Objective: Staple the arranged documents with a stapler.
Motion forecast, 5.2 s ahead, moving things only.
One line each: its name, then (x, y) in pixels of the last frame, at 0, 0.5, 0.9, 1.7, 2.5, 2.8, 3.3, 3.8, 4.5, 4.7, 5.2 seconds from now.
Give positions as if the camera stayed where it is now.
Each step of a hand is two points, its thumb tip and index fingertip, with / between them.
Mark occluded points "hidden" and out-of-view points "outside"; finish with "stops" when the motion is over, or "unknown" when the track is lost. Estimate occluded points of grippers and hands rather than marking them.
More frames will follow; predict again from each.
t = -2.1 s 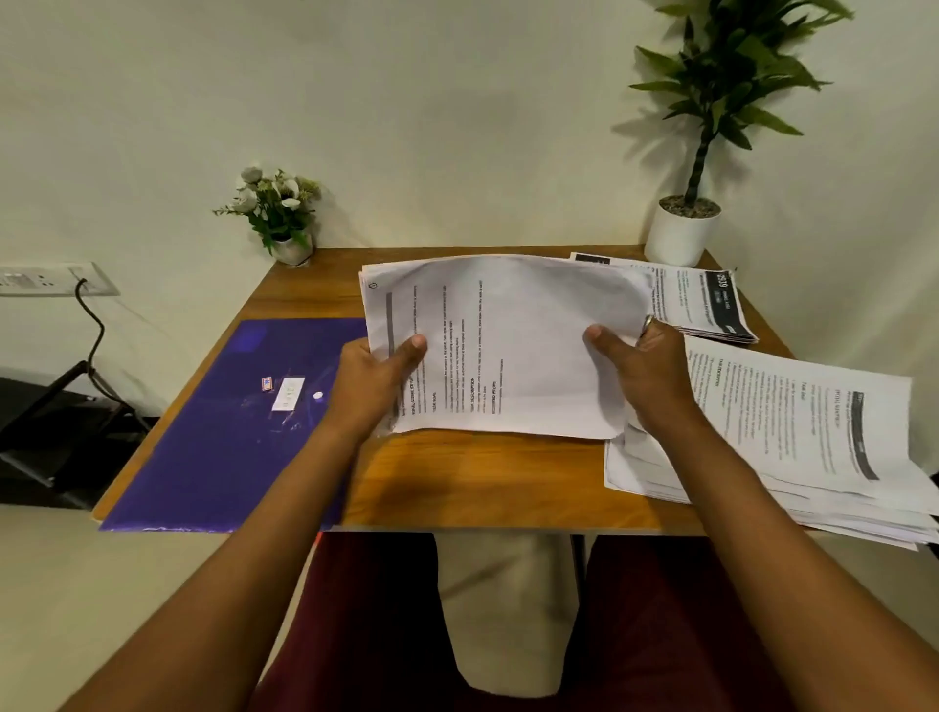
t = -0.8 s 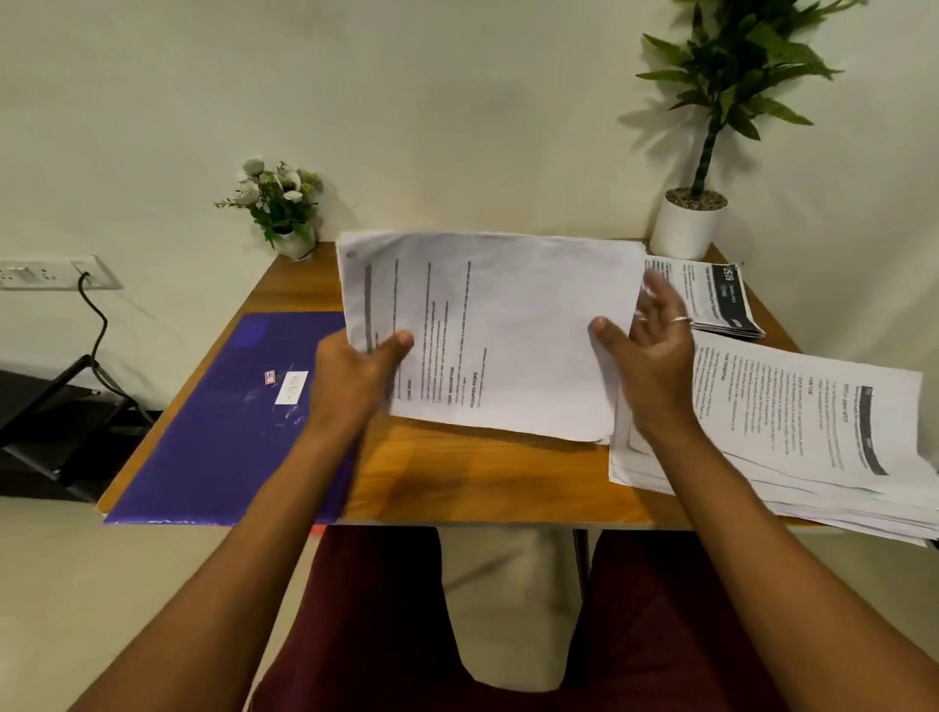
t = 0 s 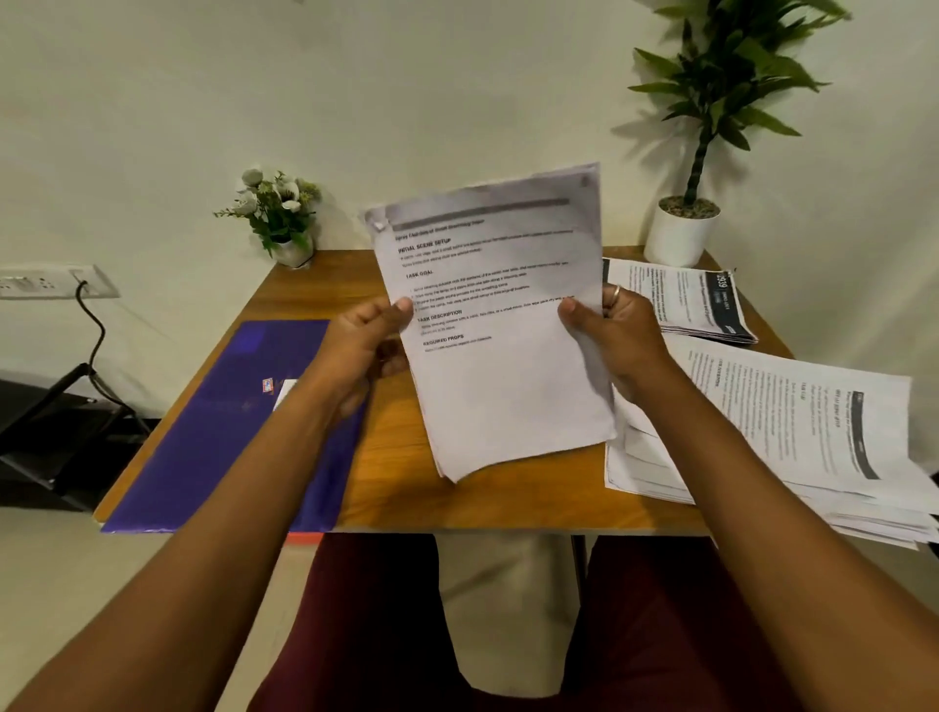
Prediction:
paper stack with sparse text and gray header: (499, 323) (492, 319) (484, 337) (489, 456) (494, 459) (496, 457) (498, 455) (499, 456) (489, 377) (499, 354) (500, 347)
small silver and blue stapler: hidden hidden hidden (512, 335) (477, 327) (468, 332) (456, 342) (453, 339) (582, 349) (590, 336) (576, 320)
left hand: (413, 305)/(420, 309) (426, 331)/(433, 322) (426, 334)/(430, 327) (423, 386)/(420, 384) (427, 385)/(424, 388) (429, 386)/(425, 387) (429, 384)/(426, 387) (428, 385)/(425, 388) (429, 315)/(430, 324) (443, 300)/(446, 311) (437, 330)/(433, 318)
right hand: (558, 303)/(562, 297) (557, 336)/(563, 323) (548, 345)/(549, 332) (522, 330)/(528, 311) (469, 325)/(467, 312) (463, 336)/(458, 321) (448, 345)/(440, 332) (446, 336)/(438, 324) (540, 348)/(569, 353) (551, 345)/(568, 344) (548, 325)/(566, 319)

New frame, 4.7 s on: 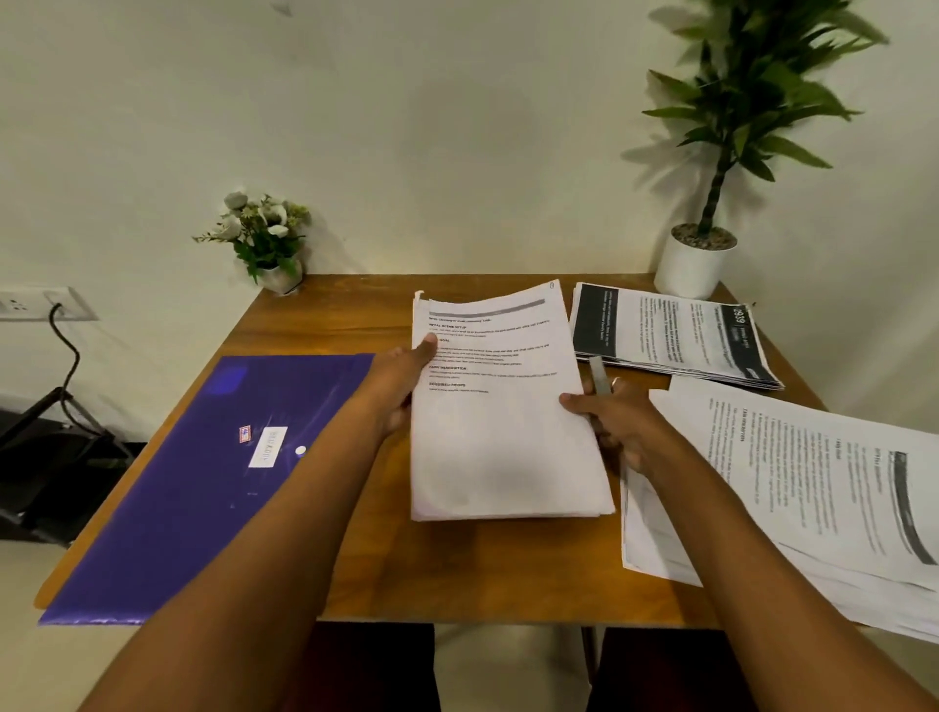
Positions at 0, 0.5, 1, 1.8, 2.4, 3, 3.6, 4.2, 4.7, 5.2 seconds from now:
paper stack with sparse text and gray header: (500, 399) (502, 387) (496, 381) stops
paper stack with dense text and dark header: (800, 487) (800, 487) (800, 487) (786, 489) (741, 473) (726, 473) (724, 472) (720, 473) (720, 466) (701, 462)
small silver and blue stapler: (600, 379) (583, 358) (588, 385) (533, 431) stops
left hand: (439, 344)/(442, 354) (433, 371)/(428, 357) (445, 360)/(434, 346) (588, 467)/(594, 461) (752, 538)/(731, 495) (765, 530)/(715, 509) (742, 523)/(711, 508) (733, 521)/(711, 505) (727, 527)/(700, 517) (759, 580)/(702, 490)
right hand: (559, 395)/(577, 392) (555, 368)/(574, 360) (574, 389)/(588, 387) (681, 443)/(685, 432) (851, 500)/(922, 507) (823, 511)/(896, 488) (817, 511)/(905, 505) (816, 514)/(909, 503) (814, 505)/(890, 513) (797, 498)/(886, 499)

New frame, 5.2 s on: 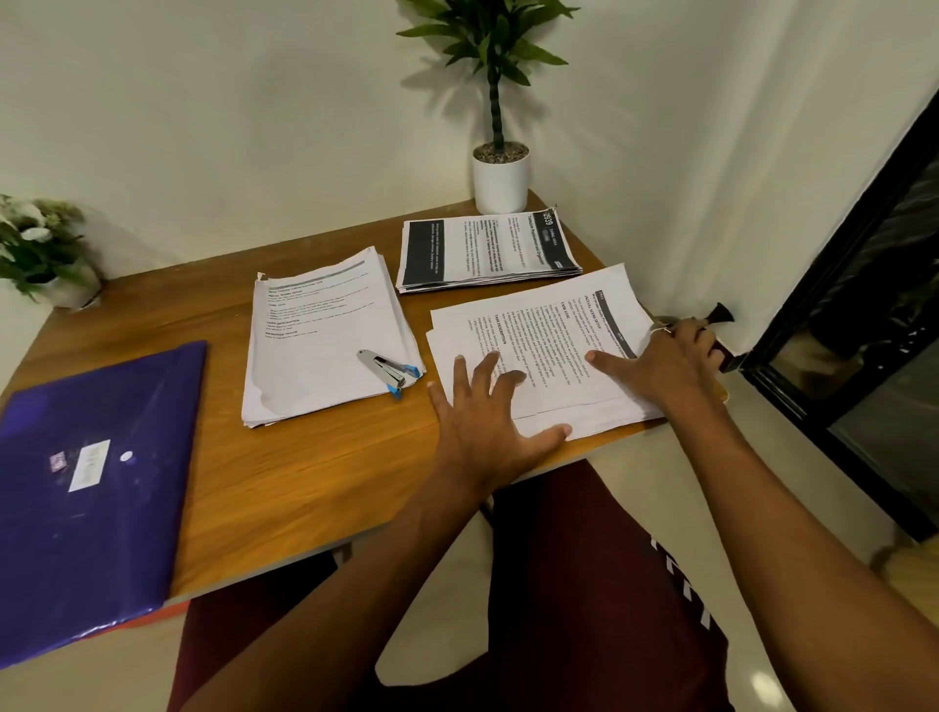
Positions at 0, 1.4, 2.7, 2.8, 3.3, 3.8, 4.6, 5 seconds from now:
paper stack with dense text and dark header: (543, 354) (541, 332) (277, 298) (292, 310) (290, 316) (272, 303) (308, 347) (309, 353)
left hand: (564, 424)/(521, 371) (578, 404)/(541, 361) (214, 320)/(216, 306) (231, 330)/(234, 315) (268, 388)/(253, 361) (302, 379)/(287, 356) (185, 350)/(194, 348) (195, 382)/(197, 371)
right hand: (593, 353)/(659, 335) (567, 363)/(579, 338) (341, 301)/(346, 297) (344, 312)/(344, 310) (359, 351)/(358, 348) (351, 367)/(355, 327) (400, 322)/(398, 310) (405, 342)/(406, 334)

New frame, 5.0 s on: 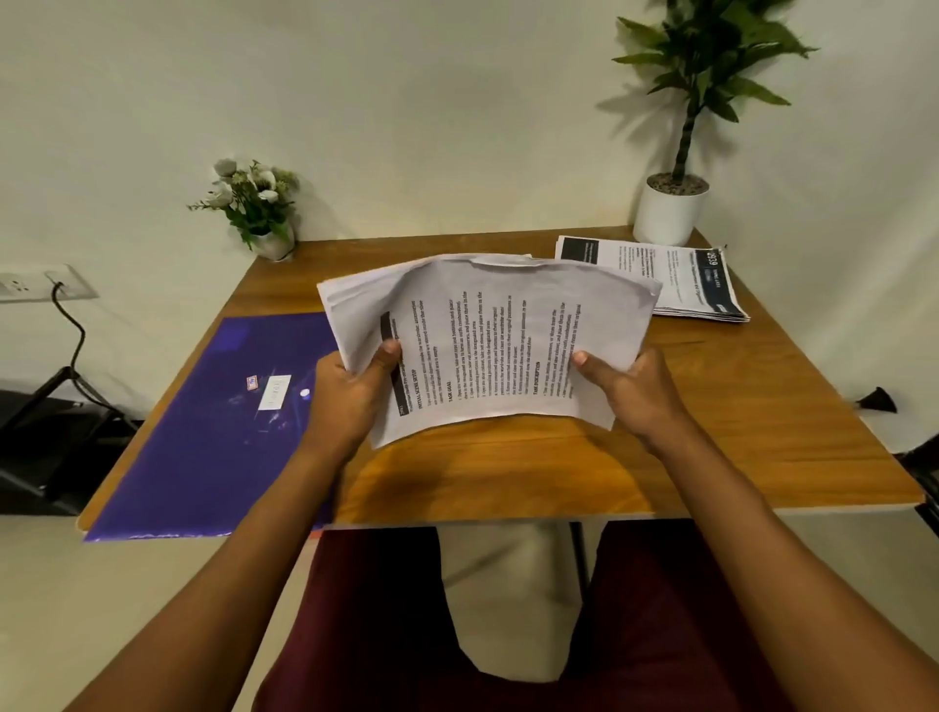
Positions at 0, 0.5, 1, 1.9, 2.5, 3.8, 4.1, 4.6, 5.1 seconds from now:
paper stack with dense text and dark header: (490, 342) (482, 349) (507, 300) (505, 282) (497, 301) (483, 339) (481, 358) (476, 350) (497, 312)
left hand: (394, 345)/(396, 336) (405, 369)/(400, 358) (458, 377)/(445, 358) (449, 322)/(457, 311) (456, 368)/(455, 341) (400, 341)/(401, 327) (407, 380)/(404, 350) (402, 374)/(400, 354) (444, 377)/(425, 348)
right hand: (575, 352)/(580, 345) (563, 380)/(569, 370) (517, 356)/(533, 321) (546, 325)/(546, 305) (537, 356)/(537, 340) (565, 354)/(566, 331) (562, 368)/(564, 344) (561, 372)/(564, 353) (543, 361)/(554, 334)

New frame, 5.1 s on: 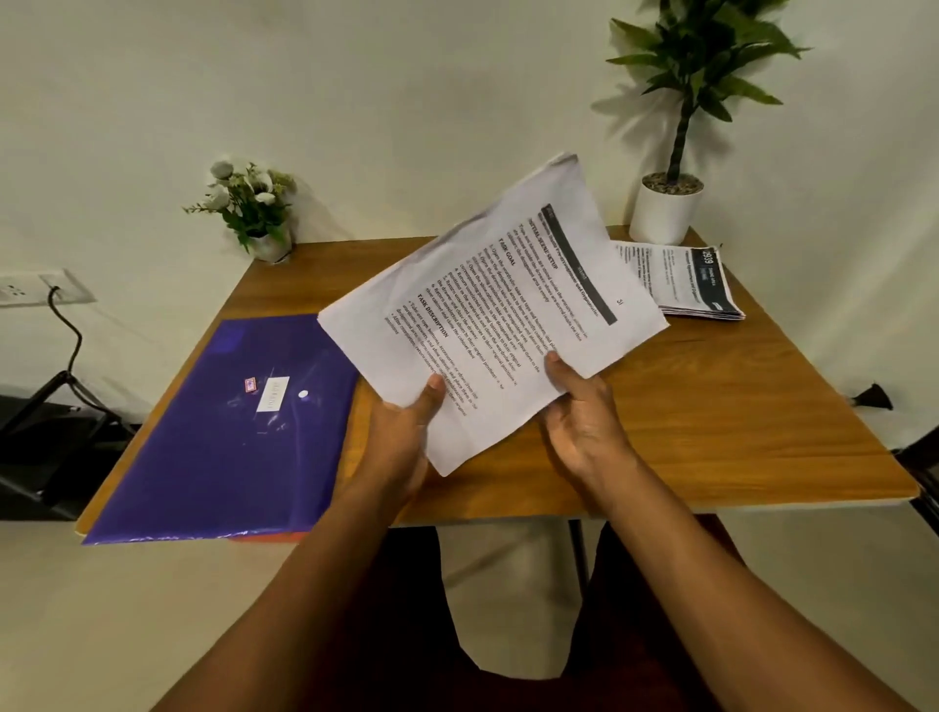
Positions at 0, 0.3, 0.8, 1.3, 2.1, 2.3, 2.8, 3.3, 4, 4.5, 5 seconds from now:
paper stack with dense text and dark header: (494, 311) (517, 318) (494, 303) (498, 310) (469, 433) (459, 446) (447, 450) (463, 456) (480, 461) stops
small silver and blue stapler: hidden hidden hidden hidden hidden (546, 375) (512, 367) (581, 335) (469, 321) (455, 331) (453, 330)
left hand: (442, 377)/(423, 348) (423, 374)/(411, 354) (451, 305)/(454, 292) (454, 346)/(451, 326) (404, 356)/(410, 374) (395, 368)/(396, 386) (397, 373)/(398, 397) (413, 358)/(412, 379) (421, 372)/(415, 378) stops
right hand: (541, 360)/(551, 333) (551, 347)/(555, 324) (546, 310)/(550, 300) (550, 336)/(547, 325) (519, 398)/(528, 413) (553, 361)/(554, 357) (498, 380)/(523, 363) (570, 322)/(585, 344) (471, 331)/(466, 316) (457, 338)/(447, 325) (454, 336)/(442, 328)

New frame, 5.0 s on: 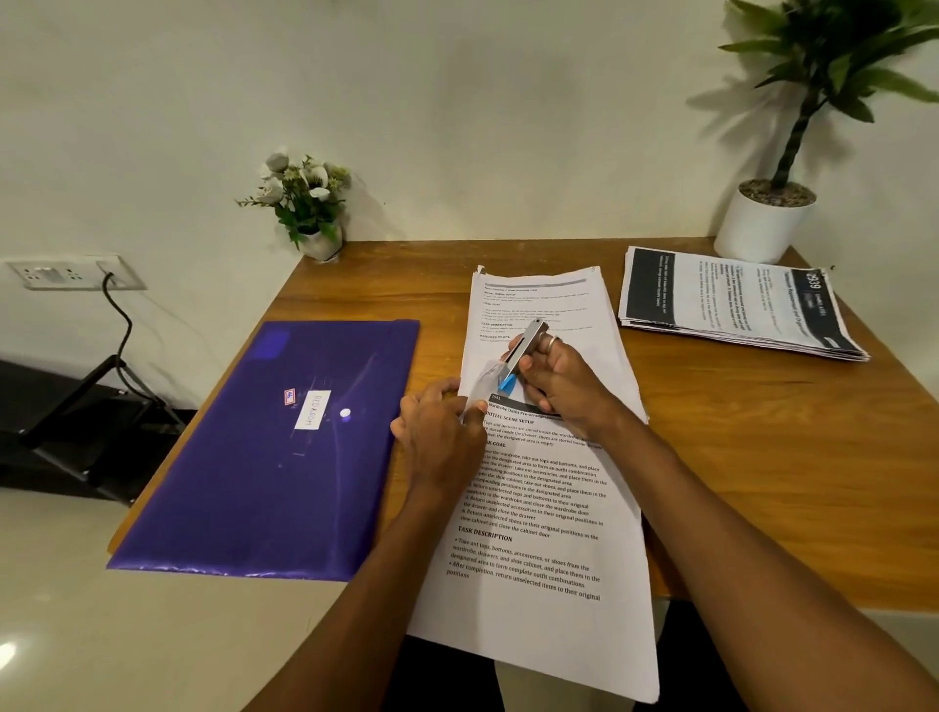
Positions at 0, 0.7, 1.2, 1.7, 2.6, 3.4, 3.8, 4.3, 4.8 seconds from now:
paper stack with dense text and dark header: (544, 511) (543, 509) (536, 496) (537, 457) (540, 342) (532, 335) (540, 335) stops
small silver and blue stapler: (519, 354) (532, 348) (676, 366) (681, 373) (691, 385) stops
left hand: (481, 399)/(471, 401) (480, 400)/(473, 410) (475, 393)/(464, 401) (469, 363)/(472, 386) (478, 362)/(462, 339) (530, 369)/(539, 353) (554, 370)/(554, 363) stops
right hand: (519, 361)/(506, 351) (532, 351)/(525, 337) (677, 369)/(680, 382) (641, 375)/(638, 373) (594, 350)/(610, 306) (587, 355)/(594, 341) (655, 338)/(674, 305) (657, 327)/(665, 291) (695, 324)/(680, 291)

